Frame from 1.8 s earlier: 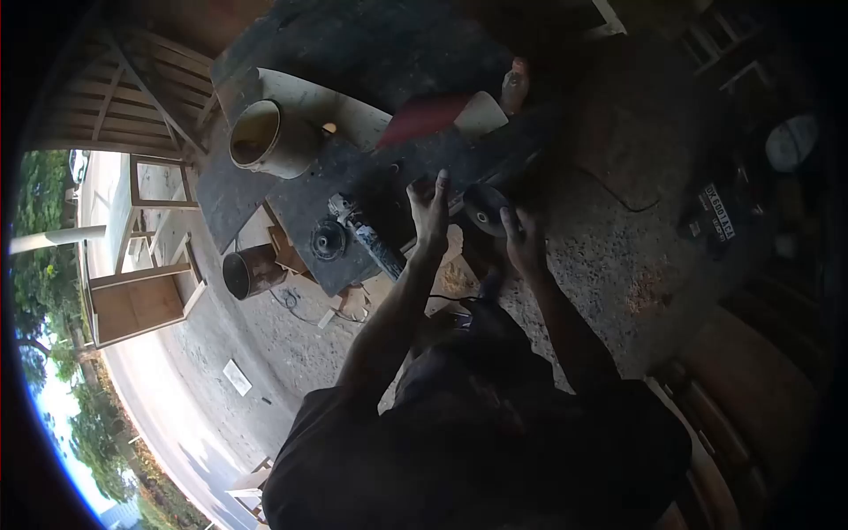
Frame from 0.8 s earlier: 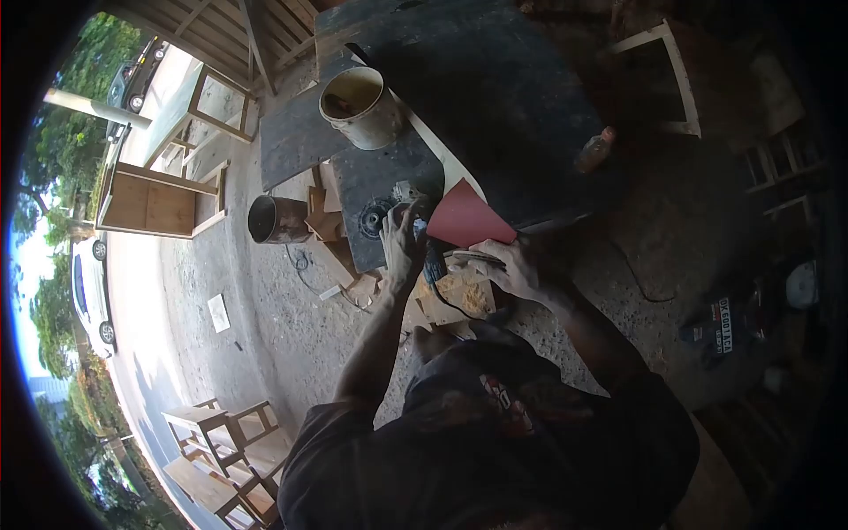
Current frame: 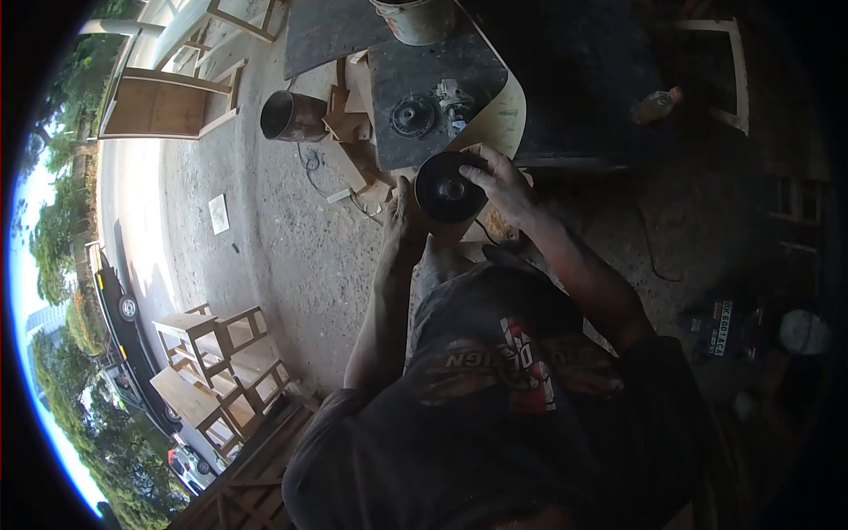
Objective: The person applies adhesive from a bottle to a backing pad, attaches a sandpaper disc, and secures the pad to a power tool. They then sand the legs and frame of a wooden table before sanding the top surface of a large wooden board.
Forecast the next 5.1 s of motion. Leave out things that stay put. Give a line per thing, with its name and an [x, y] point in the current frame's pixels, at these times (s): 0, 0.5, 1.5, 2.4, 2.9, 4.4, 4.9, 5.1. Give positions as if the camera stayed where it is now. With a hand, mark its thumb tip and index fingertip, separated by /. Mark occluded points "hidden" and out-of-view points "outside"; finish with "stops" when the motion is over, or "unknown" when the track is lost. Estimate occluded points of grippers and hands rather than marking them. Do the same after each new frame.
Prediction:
backing pad with tan face: [450, 187] [423, 193] [397, 176] [408, 190] [409, 189] [417, 189] [419, 185] [423, 183]
long red sandpaper strip: [501, 117] [487, 126] [469, 124] [484, 138] [488, 142] [508, 144] [519, 131] [521, 129]
scissors: hidden hidden [549, 147] [461, 216] [462, 217] [461, 206] [461, 197] [464, 196]
left hand: [409, 180]/[437, 177] [438, 195]/[431, 183] [393, 171]/[400, 170] [403, 187]/[411, 185] [405, 184]/[413, 185] [408, 185]/[419, 183] [414, 179]/[427, 177] [417, 179]/[429, 173]
right hand: [460, 167]/[457, 159] [444, 174]/[450, 161] [545, 155]/[548, 143] [477, 226]/[458, 220] [463, 223]/[457, 220] [454, 205]/[451, 200] [456, 201]/[455, 196] [460, 199]/[459, 195]

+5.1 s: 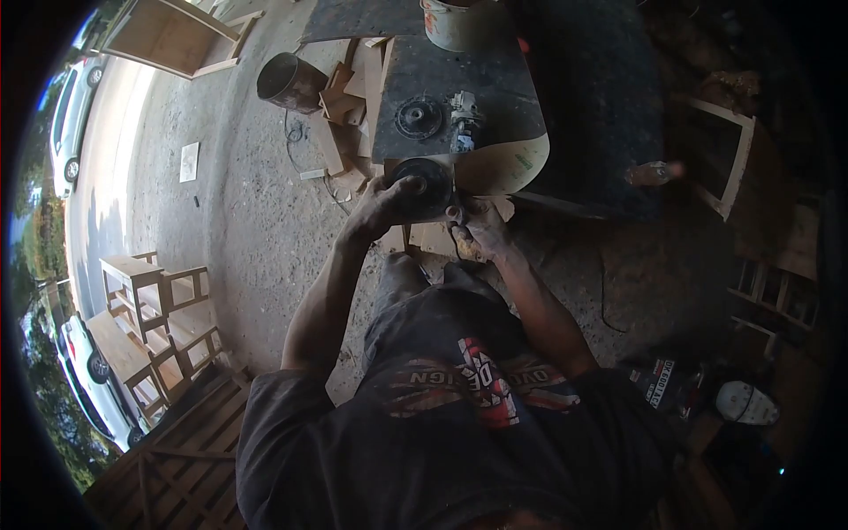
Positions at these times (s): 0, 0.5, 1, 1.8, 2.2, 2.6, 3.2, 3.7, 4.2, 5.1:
backing pad with tan face: [420, 188] [433, 193] [456, 199] [515, 155] [552, 152] [516, 167] [477, 188] [495, 187] [495, 173] [327, 237]
long red sandpaper strip: [517, 158] [525, 148] [598, 48] stops
square sandpaper piece: hidden hidden [472, 210] [506, 128] stops
scissors: [456, 212] [469, 208] [567, 152] [584, 178] stops
plastic adhesive bottle: [652, 174] [652, 174] [652, 174] [652, 178] [667, 216] [634, 225] [581, 205] [575, 180] [586, 152] [604, 128]
left hand: [416, 183]/[426, 180] [431, 185]/[442, 184] [457, 193]/[453, 176] [535, 169]/[529, 139] [564, 154]/[555, 140] [484, 119]/[533, 149] [451, 138]/[501, 161] [467, 140]/[516, 161] [463, 139]/[501, 145] [300, 243]/[324, 223]
right hand: [449, 213]/[448, 208] [459, 204]/[462, 206] [544, 151]/[561, 149] [633, 176]/[639, 164] [690, 203]/[678, 196] [691, 244]/[654, 193] [691, 272]/[627, 161] [690, 224]/[614, 150] [658, 168]/[612, 115] [580, 141]/[582, 126]

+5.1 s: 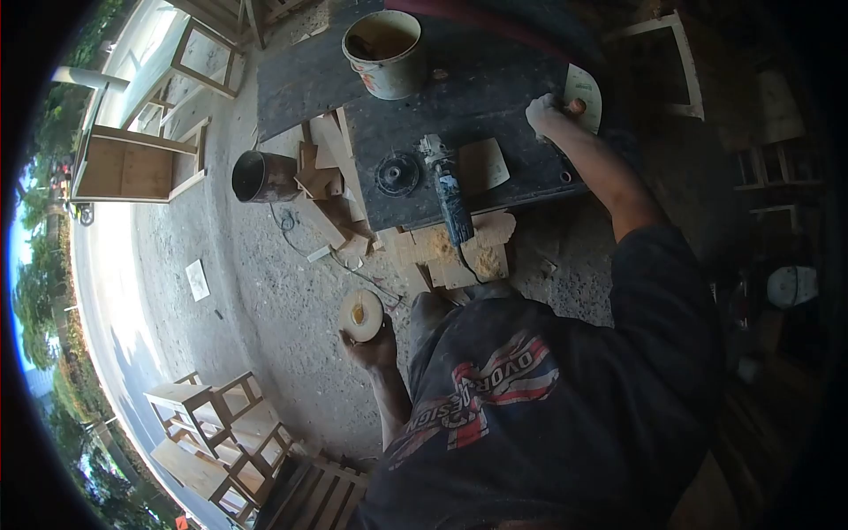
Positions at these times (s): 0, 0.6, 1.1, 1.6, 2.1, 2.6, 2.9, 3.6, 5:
backing pad with tan face: [360, 315] [376, 237] [388, 233] [341, 221] [335, 219] [341, 220] [379, 227] [380, 180] [453, 98]
square sandpaper piece: [482, 166] [477, 152] [373, 218] [346, 216] [341, 211] [352, 207] [362, 191] [394, 239] [495, 156]
left hand: [339, 330]/[352, 304] [401, 245]/[391, 232] [387, 221]/[387, 194] [353, 226]/[338, 191] [362, 214]/[334, 178] [364, 227]/[337, 183] [410, 216]/[371, 175] [419, 228]/[408, 183] [462, 112]/[461, 102]
right hand: [546, 133]/[542, 118] [487, 146]/[483, 138] [364, 266]/[378, 219] [326, 301]/[307, 217] [317, 311]/[280, 238] [343, 280]/[315, 202] [361, 270]/[331, 193] [410, 308]/[391, 207] [541, 158]/[515, 151]

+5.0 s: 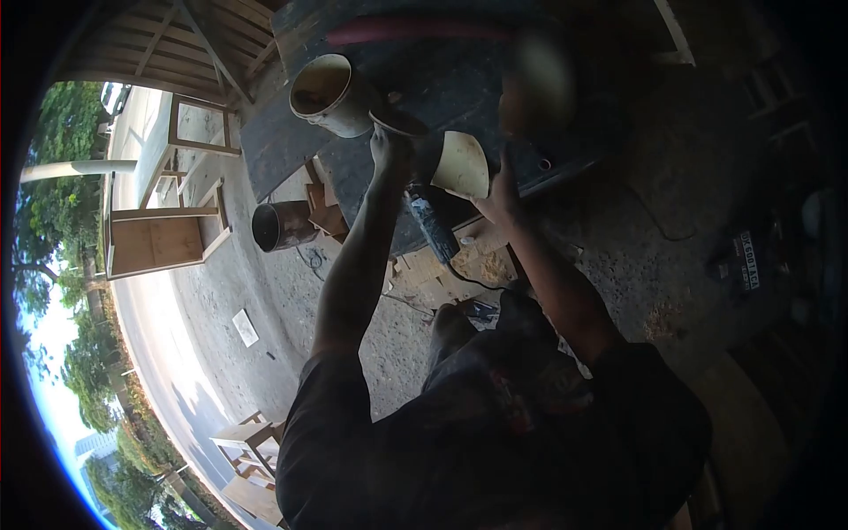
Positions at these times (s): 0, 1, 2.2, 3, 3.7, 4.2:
backing pad with tan face: [399, 123] [410, 136] [410, 136] hidden hidden hidden
worn black sanding pad: [371, 202] [371, 202] [268, 419] [197, 416] [159, 373] [143, 352]
angle grinder: [431, 223] [322, 292] [276, 448] [214, 426] [167, 383] [144, 366]
left hand: [411, 135]/[408, 124] [343, 258]/[365, 249] [280, 445]/[279, 427] [217, 432]/[217, 415] [171, 390]/[171, 376] [150, 369]/[151, 356]
right hand: [499, 158]/[477, 156] [358, 328]/[363, 297] [267, 414]/[266, 407] [197, 410]/[196, 413] [160, 370]/[161, 372] [141, 349]/[145, 349]

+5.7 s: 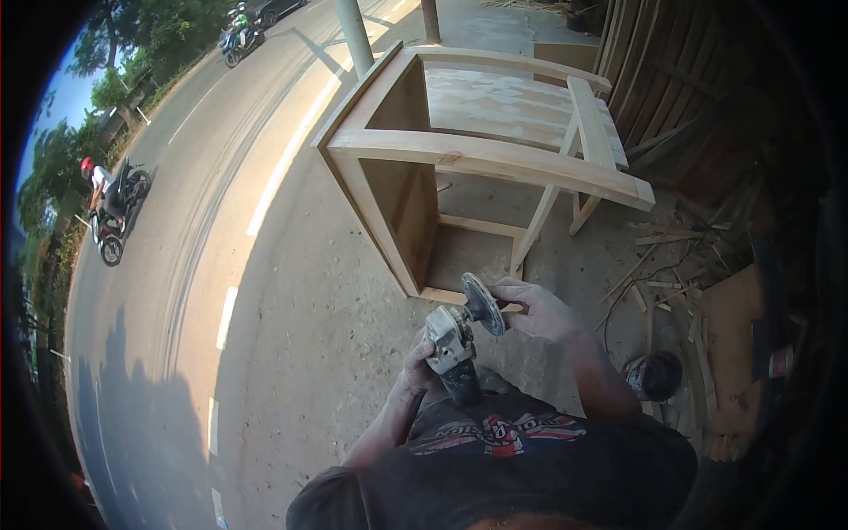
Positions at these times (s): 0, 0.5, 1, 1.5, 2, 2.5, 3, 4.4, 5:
worn black sanding pad: [482, 305] [442, 279] [399, 276] [385, 245] [389, 235] [406, 242] [406, 240] [397, 237] [404, 247]
angle grinder: [453, 352] [401, 317] [368, 302] [359, 287] [368, 280] [371, 279] [374, 279] hidden [375, 283]
left hand: [429, 347]/[458, 320] [376, 306]/[418, 289] [344, 284]/[384, 275] [333, 275]/[378, 264] [343, 269]/[386, 257] [347, 268]/[392, 257] [350, 267]/[394, 258] unknown
right hand: [500, 310]/[481, 290] [446, 269]/[449, 283] [418, 270]/[411, 265] [393, 269]/[402, 246] [403, 258]/[400, 227] [419, 246]/[410, 227] [419, 254]/[411, 237] [432, 220]/[420, 237] [452, 225]/[430, 226]

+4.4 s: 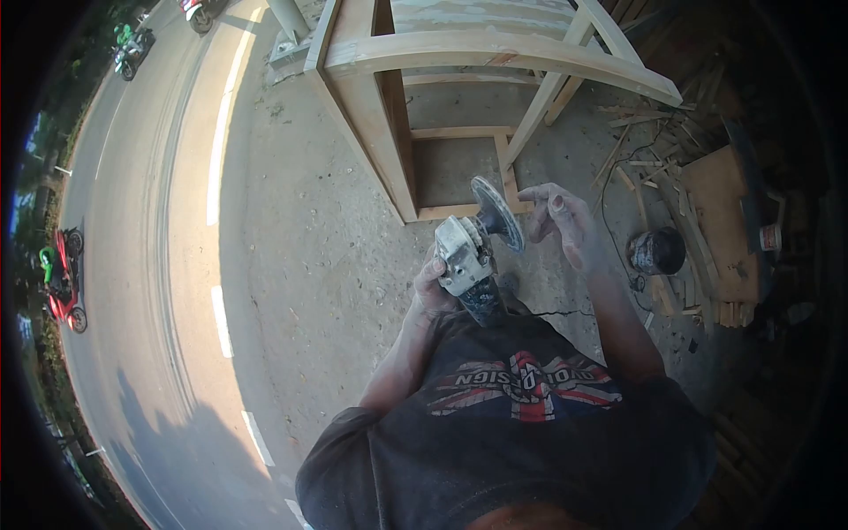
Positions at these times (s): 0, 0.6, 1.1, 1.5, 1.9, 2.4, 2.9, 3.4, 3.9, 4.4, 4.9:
worn black sanding pad: [497, 213] [494, 217] [515, 217] [477, 174] [530, 182] [550, 210] [509, 206] [474, 207] [447, 207] [490, 206] [517, 203]
angle grinder: hidden [470, 271] [479, 267] [484, 247] [545, 228] [555, 242] [513, 219] [483, 217] [452, 218] [497, 217] [525, 214]
right hand: [557, 193]/[519, 204] [573, 192]/[523, 185] [531, 241]/[490, 179] [524, 222]/[505, 193] [546, 221]/[538, 221] [569, 236]/[549, 237] [509, 225]/[518, 221] [481, 226]/[488, 218] [457, 227]/[461, 216] [499, 227]/[505, 219] [524, 224]/[531, 219]

